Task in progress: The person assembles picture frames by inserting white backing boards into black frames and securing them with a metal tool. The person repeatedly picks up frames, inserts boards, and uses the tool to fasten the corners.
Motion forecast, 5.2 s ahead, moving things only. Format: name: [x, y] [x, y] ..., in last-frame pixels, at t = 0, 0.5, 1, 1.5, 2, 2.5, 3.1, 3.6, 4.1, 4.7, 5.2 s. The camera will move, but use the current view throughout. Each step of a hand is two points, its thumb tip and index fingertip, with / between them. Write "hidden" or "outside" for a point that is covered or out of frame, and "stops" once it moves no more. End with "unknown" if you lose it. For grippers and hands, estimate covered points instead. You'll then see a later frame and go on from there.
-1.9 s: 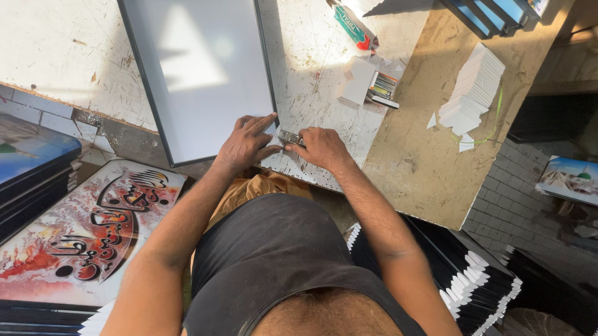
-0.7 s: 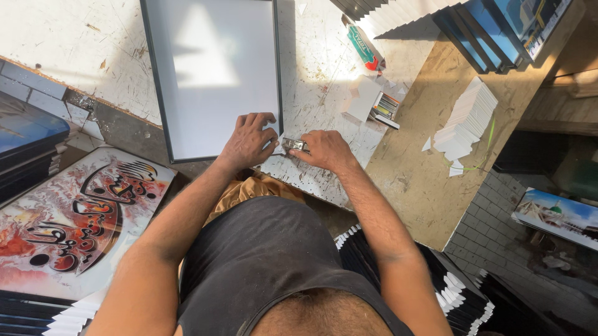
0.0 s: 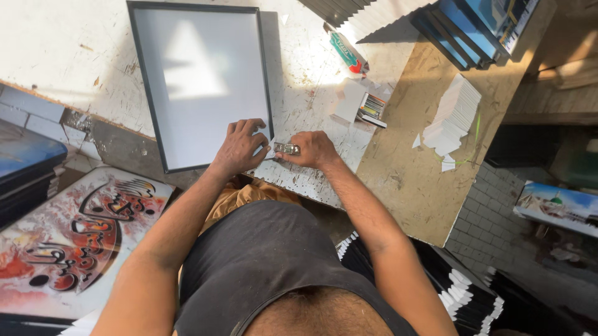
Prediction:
black picture frame with white back: [203, 84] [229, 69] [259, 73] [282, 126] [321, 125] [282, 128] [285, 125] [311, 129] [321, 125] [214, 84] [206, 90]
metal stapler: [289, 148] [323, 153] [333, 152] [326, 162] [326, 162] [326, 162] [326, 162] hidden hidden [310, 145] [311, 150]
white card corner protector: [270, 151] [283, 143] [316, 122] [373, 121] [408, 140] hidden hidden hidden hidden [276, 29] [273, 31]
white card corner protector: hidden hidden hidden [359, 79] [397, 74] [367, 137] [326, 130] [359, 162] [336, 141] [290, 127] [296, 130]
left hand: [266, 148]/[261, 146] [238, 166]/[225, 146] [216, 144]/[211, 134] [247, 127]/[213, 108] [286, 118]/[280, 91] [344, 171]/[339, 105] [342, 154]/[341, 139] [350, 182]/[358, 147] [320, 143]/[333, 125] [292, 136]/[290, 127] [295, 142]/[287, 133]
right hand: [277, 158]/[297, 152] [321, 157]/[334, 159] [346, 146]/[362, 152] [353, 94]/[357, 96] [411, 91]/[407, 89] [389, 157]/[411, 142] [362, 154]/[378, 144] [371, 159]/[361, 156] [373, 118]/[360, 130] [308, 152]/[320, 154] [305, 156]/[320, 156]

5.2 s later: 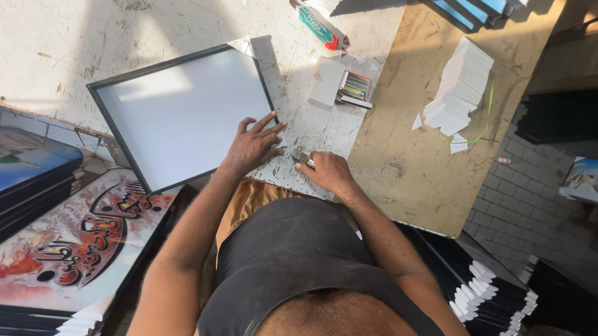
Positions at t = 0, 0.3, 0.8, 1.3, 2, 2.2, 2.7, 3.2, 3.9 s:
black picture frame with white back: [185, 116] [186, 118] [185, 117] [186, 114] [187, 113] [187, 111] [181, 110] [181, 98] [176, 119]
metal stapler: [304, 159] [299, 154] [298, 156] [298, 156] [299, 155] [299, 153] [308, 164] [315, 168] [315, 168]
white card corner protector: [243, 45] [245, 47] [246, 46] [248, 44] [244, 45] [244, 44] [239, 42] [240, 29] hidden
white card corner protector: [283, 142] [283, 145] [283, 146] [284, 146] [285, 146] [284, 145] [274, 139] [276, 126] [314, 105]
left hand: [283, 154]/[275, 146] [287, 154]/[276, 148] [286, 155]/[278, 148] [285, 155]/[278, 149] [285, 155]/[276, 147] [285, 154]/[277, 147] [244, 166]/[232, 145] [125, 177]/[124, 171] [161, 128]/[132, 94]
right hand: [297, 166]/[314, 164] [291, 160]/[307, 161] [289, 162]/[306, 163] [289, 164]/[307, 163] [288, 163]/[305, 163] [289, 160]/[305, 162] [296, 172]/[312, 167] [309, 95]/[325, 74] [343, 69]/[345, 68]

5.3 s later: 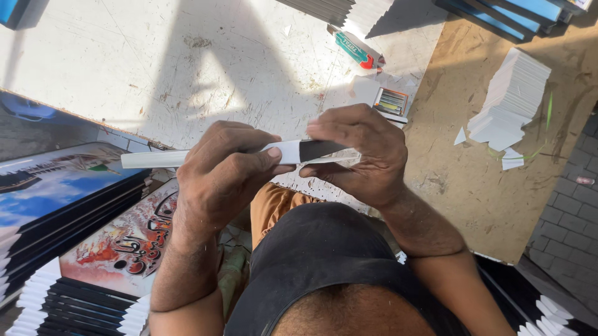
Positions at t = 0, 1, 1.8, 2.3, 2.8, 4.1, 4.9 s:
black picture frame with white back: [245, 156] [246, 104] [255, 122] [264, 132] [264, 135] [261, 125] [293, 172]
metal stapler: [358, 184] [358, 184] [353, 168] [348, 165] [348, 166] [382, 180] [382, 180]
white card corner protector: [290, 152] [211, 80] [330, 154] [335, 159] [335, 159] [331, 163] [385, 157]
left hand: [290, 165]/[269, 156] [208, 87]/[193, 68] [332, 166]/[327, 159] [338, 167]/[329, 163] [337, 167]/[327, 165] [260, 194]/[264, 194] [276, 192]/[270, 178]
right hand: [307, 171]/[318, 137] [336, 145]/[350, 141] [350, 178]/[363, 175] [347, 172]/[359, 168] [342, 173]/[357, 172] [357, 159]/[378, 160] [403, 111]/[402, 110]

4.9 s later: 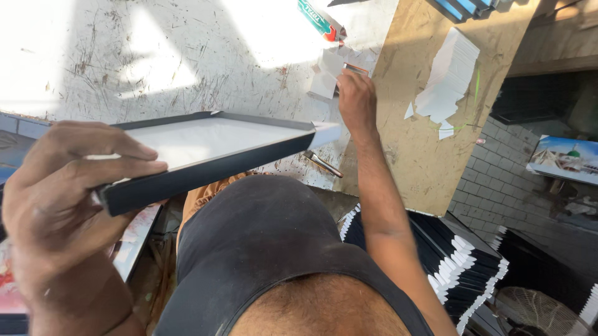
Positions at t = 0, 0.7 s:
black picture frame with white back: [201, 147] [199, 120]
white card corner protector: [335, 63] [370, 162]
left hand: [175, 176]/[162, 156] [309, 199]/[310, 122]
right hand: [342, 80]/[341, 79] [387, 184]/[418, 166]

